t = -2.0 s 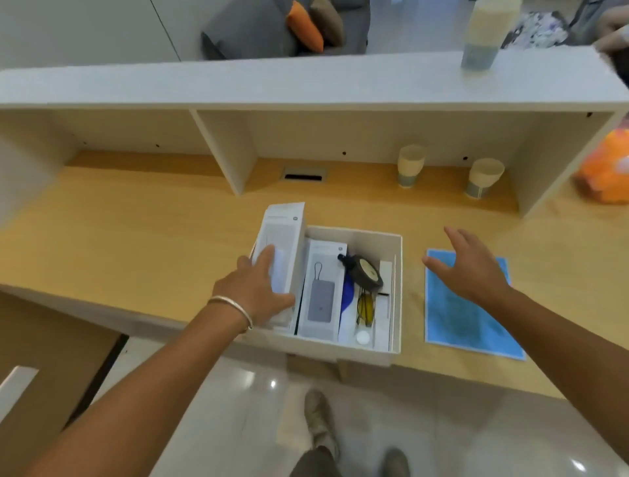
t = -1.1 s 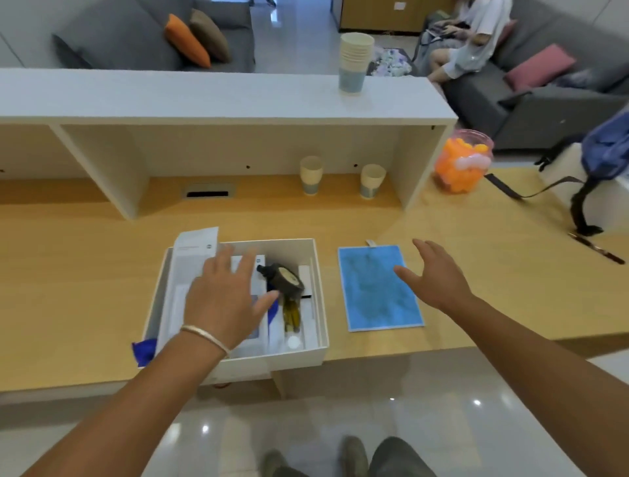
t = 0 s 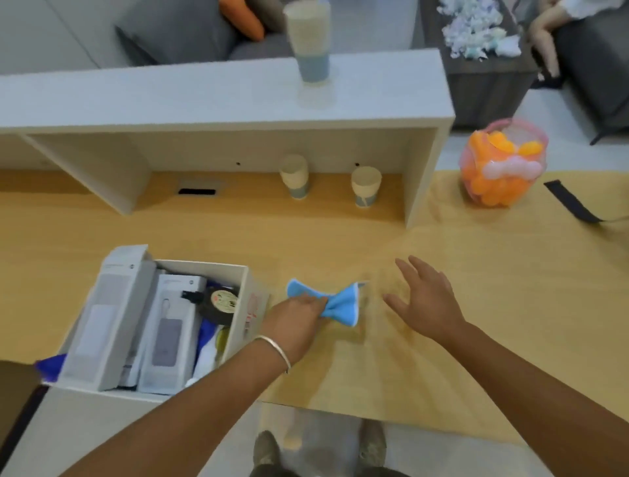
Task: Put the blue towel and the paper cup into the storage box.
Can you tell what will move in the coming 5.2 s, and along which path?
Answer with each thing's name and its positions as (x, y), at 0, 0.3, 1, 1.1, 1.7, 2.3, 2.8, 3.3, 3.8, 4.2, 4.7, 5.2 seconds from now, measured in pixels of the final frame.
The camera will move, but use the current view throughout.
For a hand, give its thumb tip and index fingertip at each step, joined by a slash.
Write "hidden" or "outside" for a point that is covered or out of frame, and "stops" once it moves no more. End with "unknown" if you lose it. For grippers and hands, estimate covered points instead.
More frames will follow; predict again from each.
blue towel: (329, 302) (172, 275) (218, 339) (203, 334) stops
taller stack of paper cups: (295, 176) (295, 176) (295, 176) (295, 176) (296, 174) (272, 176) (158, 198) (80, 245) (124, 267) (166, 291) (204, 284) (214, 284)
shorter stack of paper cups: (366, 186) (366, 186) (366, 186) (366, 186) (367, 184) (353, 199) (266, 223) (178, 292) (182, 310) (172, 320) (205, 317) (214, 321)
left hand: (318, 318)/(327, 299) (119, 314)/(140, 291) (176, 284)/(188, 254) (203, 241)/(203, 202) (305, 190)/(282, 157) (282, 193)/(268, 165) (170, 222)/(153, 178) (89, 276)/(72, 223) (128, 300)/(112, 230) (152, 323)/(149, 265) (119, 303)/(127, 250) (113, 301)/(110, 260)
right hand: (384, 293)/(399, 259) (320, 262)/(337, 230) (318, 254)/(343, 230) (325, 240)/(356, 215) (352, 197)/(386, 174) (334, 211)/(360, 191) (240, 241)/(277, 206) (160, 316)/(180, 273) (166, 336)/(177, 284) (164, 331)/(183, 283) (186, 320)/(220, 279) (204, 327)/(243, 278)

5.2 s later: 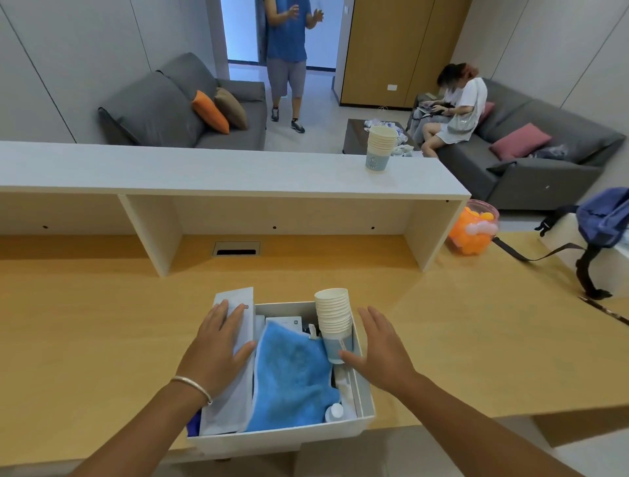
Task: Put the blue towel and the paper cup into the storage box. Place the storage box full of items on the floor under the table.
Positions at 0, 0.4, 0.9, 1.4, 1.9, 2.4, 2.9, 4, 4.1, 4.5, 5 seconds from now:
white storage box: (283, 377) (283, 377) (276, 381) (323, 378) (448, 364) (509, 344) (495, 335) outside outside outside outside
long white packaging box: (230, 364) (230, 364) (226, 360) (285, 356) (506, 353) (610, 325) (601, 315) outside outside outside outside
blue towel: (291, 379) (291, 379) (290, 382) (335, 382) (469, 370) (535, 348) (527, 339) outside outside outside outside
taller stack of paper cups: (334, 315) (334, 315) (334, 315) (378, 320) (524, 317) (591, 297) (584, 291) outside outside outside outside
shorter stack of paper cups: (339, 347) (339, 347) (338, 347) (382, 352) (533, 349) (604, 325) (596, 317) outside outside outside outside
left hand: (252, 339)/(238, 302) (223, 357)/(212, 335) (206, 361)/(211, 341) (257, 384)/(273, 333) (432, 371)/(436, 330) (523, 350)/(517, 315) (526, 355)/(513, 316) outside outside outside outside
right hand: (340, 351)/(361, 306) (359, 360)/(375, 318) (360, 368)/(357, 352) (412, 378)/(399, 362) (567, 370)/(547, 357) outside/(614, 328) (625, 345)/(599, 320) outside outside outside outside

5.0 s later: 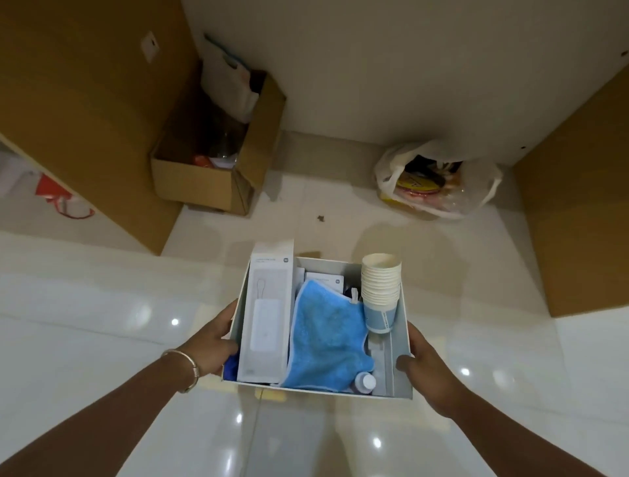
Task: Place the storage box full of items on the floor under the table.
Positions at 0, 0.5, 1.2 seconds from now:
white storage box: (317, 328) (324, 268) (331, 236)
long white packaging box: (266, 315) (288, 256) (299, 217)
blue towel: (327, 337) (331, 274) (337, 235)
taller stack of paper cups: (381, 281) (369, 239) (373, 207)
shorter stack of paper cups: (380, 316) (367, 262) (371, 228)
left hand: (244, 343)/(252, 294) (274, 272)/(278, 247) (281, 234)/(285, 210)
right hand: (400, 364)/(388, 322) (376, 290)/(369, 267) (383, 250)/(375, 232)

